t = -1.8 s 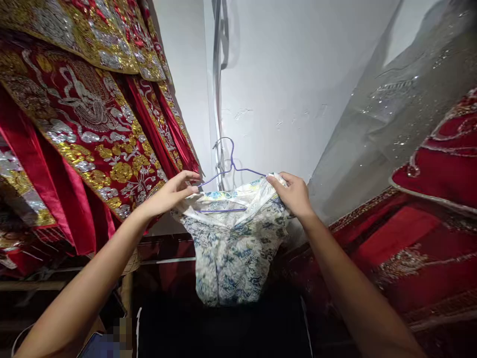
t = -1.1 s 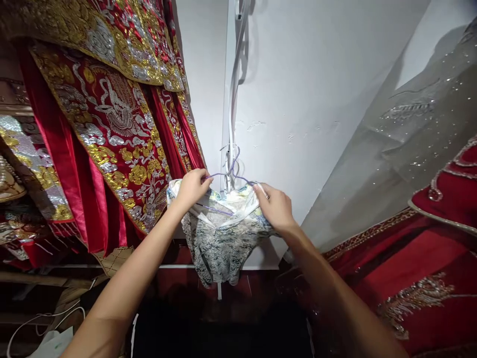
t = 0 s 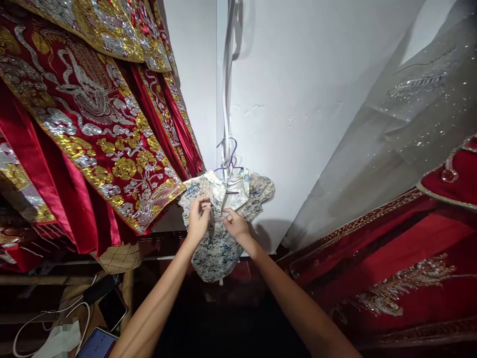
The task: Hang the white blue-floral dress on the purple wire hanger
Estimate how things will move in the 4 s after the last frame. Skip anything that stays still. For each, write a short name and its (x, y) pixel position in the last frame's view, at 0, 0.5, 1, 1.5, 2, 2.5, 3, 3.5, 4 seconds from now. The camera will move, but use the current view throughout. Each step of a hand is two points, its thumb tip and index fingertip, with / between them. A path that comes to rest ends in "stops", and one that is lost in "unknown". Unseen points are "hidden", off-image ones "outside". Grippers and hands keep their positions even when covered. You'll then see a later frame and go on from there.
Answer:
white blue-floral dress: (220, 225) (226, 220) (233, 227) (236, 236) (237, 240) (234, 243) (236, 238) (237, 246) (243, 249)
left hand: (209, 206)/(209, 200) (224, 259)/(222, 250) (228, 265)/(225, 269) (236, 293)/(238, 292) (238, 295)/(242, 295) (231, 299)/(232, 295) (237, 296)/(241, 297) (240, 279)/(239, 284) (245, 196)/(244, 200)
right hand: (224, 218)/(223, 215) (225, 260)/(225, 264) (230, 268)/(233, 266) (237, 289)/(244, 299) (242, 290)/(246, 297) (233, 295)/(234, 306) (236, 293)/(233, 307) (245, 201)/(241, 207) (250, 209)/(247, 216)

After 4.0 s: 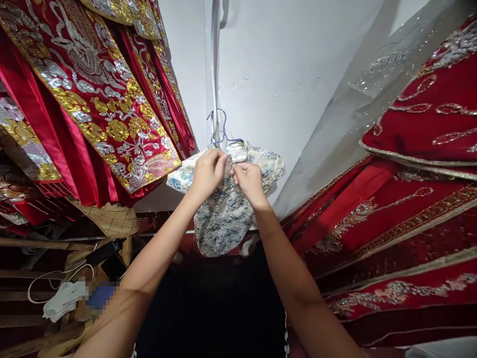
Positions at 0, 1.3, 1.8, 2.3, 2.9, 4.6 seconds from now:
white blue-floral dress: (225, 199) (221, 191) (218, 192) (225, 206) (214, 226) (226, 200)
left hand: (227, 153)/(227, 159) (161, 165)/(165, 172) (163, 157)/(165, 161) unknown
right hand: (232, 168)/(230, 175) (224, 204)/(222, 213) (225, 207)/(225, 216) (218, 204)/(218, 213) (219, 197)/(216, 194) (260, 145)/(248, 157)

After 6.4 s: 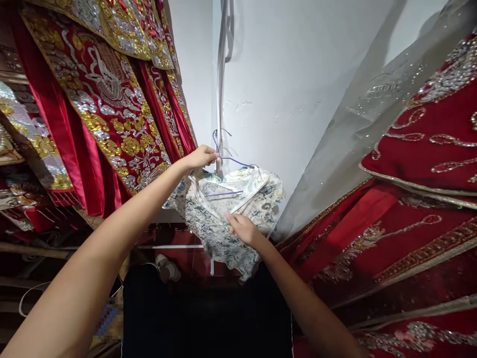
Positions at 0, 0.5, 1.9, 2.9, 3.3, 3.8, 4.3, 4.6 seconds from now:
white blue-floral dress: (227, 217) (214, 217) (216, 215) (213, 216) (214, 229) (212, 217) (222, 225) (216, 244)
purple wire hanger: (221, 165) (211, 177) stops
left hand: (221, 156)/(218, 163) (204, 191)/(205, 183) (215, 254)/(220, 251) (221, 260)/(226, 262) (218, 179)/(222, 175) (167, 183)/(169, 183) (180, 230)/(177, 232) (210, 214)/(209, 216)
right hand: (226, 213)/(226, 227) (220, 229)/(219, 237) (221, 245)/(218, 256) (221, 172)/(217, 180) (221, 175)/(220, 185) (223, 208)/(223, 216) (228, 213)/(229, 222) (223, 235)/(219, 226)

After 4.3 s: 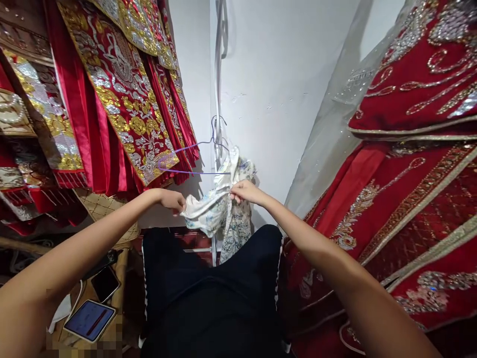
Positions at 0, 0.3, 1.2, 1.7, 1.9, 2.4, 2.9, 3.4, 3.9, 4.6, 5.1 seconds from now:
white blue-floral dress: (226, 206) (221, 220) (230, 212) (209, 221) (210, 217) (212, 212) (209, 214) (206, 212) (202, 209) (225, 202) (227, 194)
purple wire hanger: (211, 150) (211, 150) (211, 150) (211, 150) (211, 150) (211, 150) (211, 150) (211, 150) (211, 150) (224, 147) (221, 146)
left hand: (184, 212)/(181, 215) (214, 187)/(212, 192) (211, 210)/(197, 212) (201, 183)/(190, 189) (179, 194)/(176, 196) (171, 188)/(177, 182) (168, 178)/(175, 168) (160, 180)/(169, 179) (160, 178)/(171, 173) (190, 164)/(198, 160) (180, 150)/(180, 149)
right hand: (231, 193)/(232, 202) (227, 212)/(223, 205) (249, 155)/(244, 157) (221, 197)/(218, 194) (228, 178)/(224, 172) (236, 181)/(236, 176) (235, 179)/(237, 179) (231, 177)/(237, 178) (229, 180)/(237, 181) (260, 163)/(268, 147) unknown

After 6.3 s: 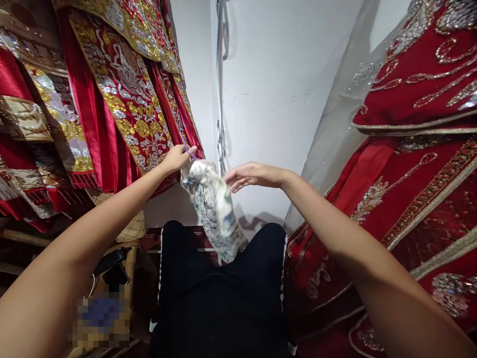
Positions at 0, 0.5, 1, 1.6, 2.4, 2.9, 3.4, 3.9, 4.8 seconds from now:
white blue-floral dress: (215, 209) (183, 247) (221, 199) (220, 201) (210, 197) (209, 196) (214, 199) (220, 195) (214, 195)
purple wire hanger: (192, 156) (213, 168) (233, 139) (212, 148) stops
left hand: (198, 148)/(191, 158) (240, 155)/(242, 159) unknown

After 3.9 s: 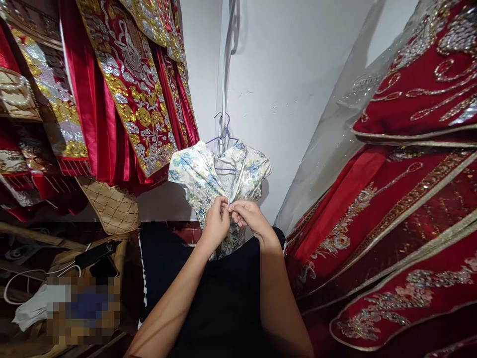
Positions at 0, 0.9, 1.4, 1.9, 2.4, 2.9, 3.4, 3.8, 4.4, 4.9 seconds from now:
white blue-floral dress: (220, 191) (214, 191) (221, 199) (212, 191) (231, 194) (225, 210) (233, 218) (226, 215) (220, 207) (217, 207)
left hand: (228, 208)/(230, 205) (217, 214)/(217, 219) (226, 147)/(226, 152) (168, 163)/(171, 163) (205, 199)/(203, 200) (206, 187)/(212, 189) (239, 189)/(236, 196) (212, 203)/(213, 209) (189, 185)/(183, 182) (184, 176)/(175, 174)
right hand: (231, 207)/(229, 212) (226, 152)/(226, 155) (227, 153)/(227, 157) (217, 190)/(218, 195) (245, 192)/(245, 198) (226, 190)/(222, 197) (222, 218)/(221, 212) (239, 177)/(235, 172) (249, 173)/(250, 175) (248, 173)/(249, 175)

